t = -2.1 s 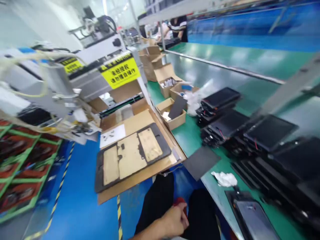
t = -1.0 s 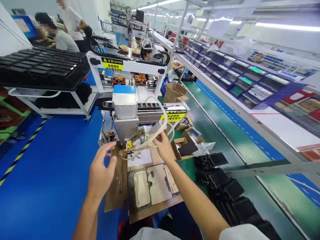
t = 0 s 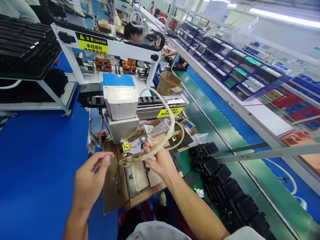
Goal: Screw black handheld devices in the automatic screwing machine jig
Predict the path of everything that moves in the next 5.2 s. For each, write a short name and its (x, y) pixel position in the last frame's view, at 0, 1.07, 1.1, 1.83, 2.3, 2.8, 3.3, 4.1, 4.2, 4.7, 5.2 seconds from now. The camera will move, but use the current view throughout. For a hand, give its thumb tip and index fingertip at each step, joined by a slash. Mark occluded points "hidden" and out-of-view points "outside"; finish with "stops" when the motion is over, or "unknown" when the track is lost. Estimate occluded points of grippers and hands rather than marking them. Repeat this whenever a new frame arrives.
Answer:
silver cylindrical dispenser with white nozzle: (157, 131) (155, 130) (155, 130) (154, 132) (153, 130) (151, 131) (153, 133) (166, 142) (164, 148) (168, 154) (174, 154)
left hand: (110, 156)/(113, 154) (105, 164)/(107, 162) (105, 164)/(107, 162) (114, 160)/(116, 153) (139, 175)/(140, 166) (149, 140)/(146, 140) unknown
right hand: (148, 140)/(148, 147) (146, 141)/(143, 146) (146, 141)/(142, 146) (142, 149)/(143, 152) (153, 133)/(156, 131) (151, 139)/(152, 133) (153, 138)/(154, 135) (175, 143)/(173, 135) (171, 147)/(170, 139) (173, 149)/(171, 146) (189, 166)/(179, 165)

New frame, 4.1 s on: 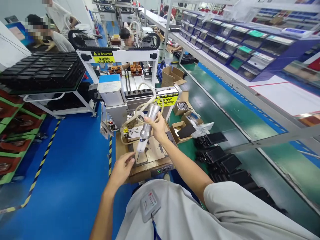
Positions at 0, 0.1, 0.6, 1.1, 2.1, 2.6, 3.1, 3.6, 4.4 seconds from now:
silver cylindrical dispenser with white nozzle: (149, 122) (148, 127) (154, 133) (154, 129) (156, 127) (158, 128) (159, 131) (158, 134) (152, 136)
left hand: (134, 158)/(136, 152) (140, 157)/(140, 147) (152, 157)/(146, 156) (157, 155)/(162, 154) (154, 148)/(151, 151) (155, 148)/(152, 152) (152, 152)/(151, 155) (154, 154)/(151, 154) (153, 155)/(152, 158)
right hand: (146, 118)/(150, 114) (144, 121)/(148, 118) (149, 124)/(152, 125) (152, 131)/(150, 134) (160, 143)/(164, 147) (160, 142)/(163, 149) (163, 147)/(161, 144) (153, 140)/(150, 137) (150, 140)/(151, 139)

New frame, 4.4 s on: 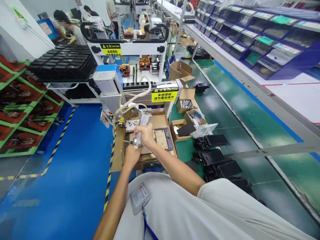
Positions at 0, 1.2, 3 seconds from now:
silver cylindrical dispenser with white nozzle: (142, 127) (143, 130) (144, 120)
left hand: (142, 146)/(142, 149) (142, 149)/(141, 148) (143, 139)/(141, 137)
right hand: (135, 129)/(137, 129) (138, 132)/(140, 131) (143, 133)/(143, 137)

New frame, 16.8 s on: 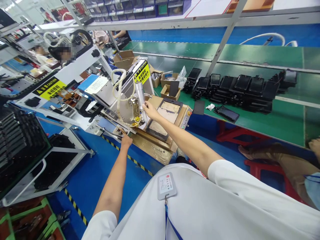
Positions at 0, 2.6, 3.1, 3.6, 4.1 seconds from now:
silver cylindrical dispenser with white nozzle: (141, 99) (164, 137) (163, 140) (164, 146) (165, 145)
left hand: (132, 137)/(127, 133) (131, 141)/(130, 139) (129, 149)/(127, 145) (66, 127)/(83, 122) (70, 126)/(86, 121)
right hand: (142, 104)/(142, 104) (159, 140)/(162, 139) (157, 142)/(160, 142) (157, 148)/(160, 148) (160, 148)/(162, 148)

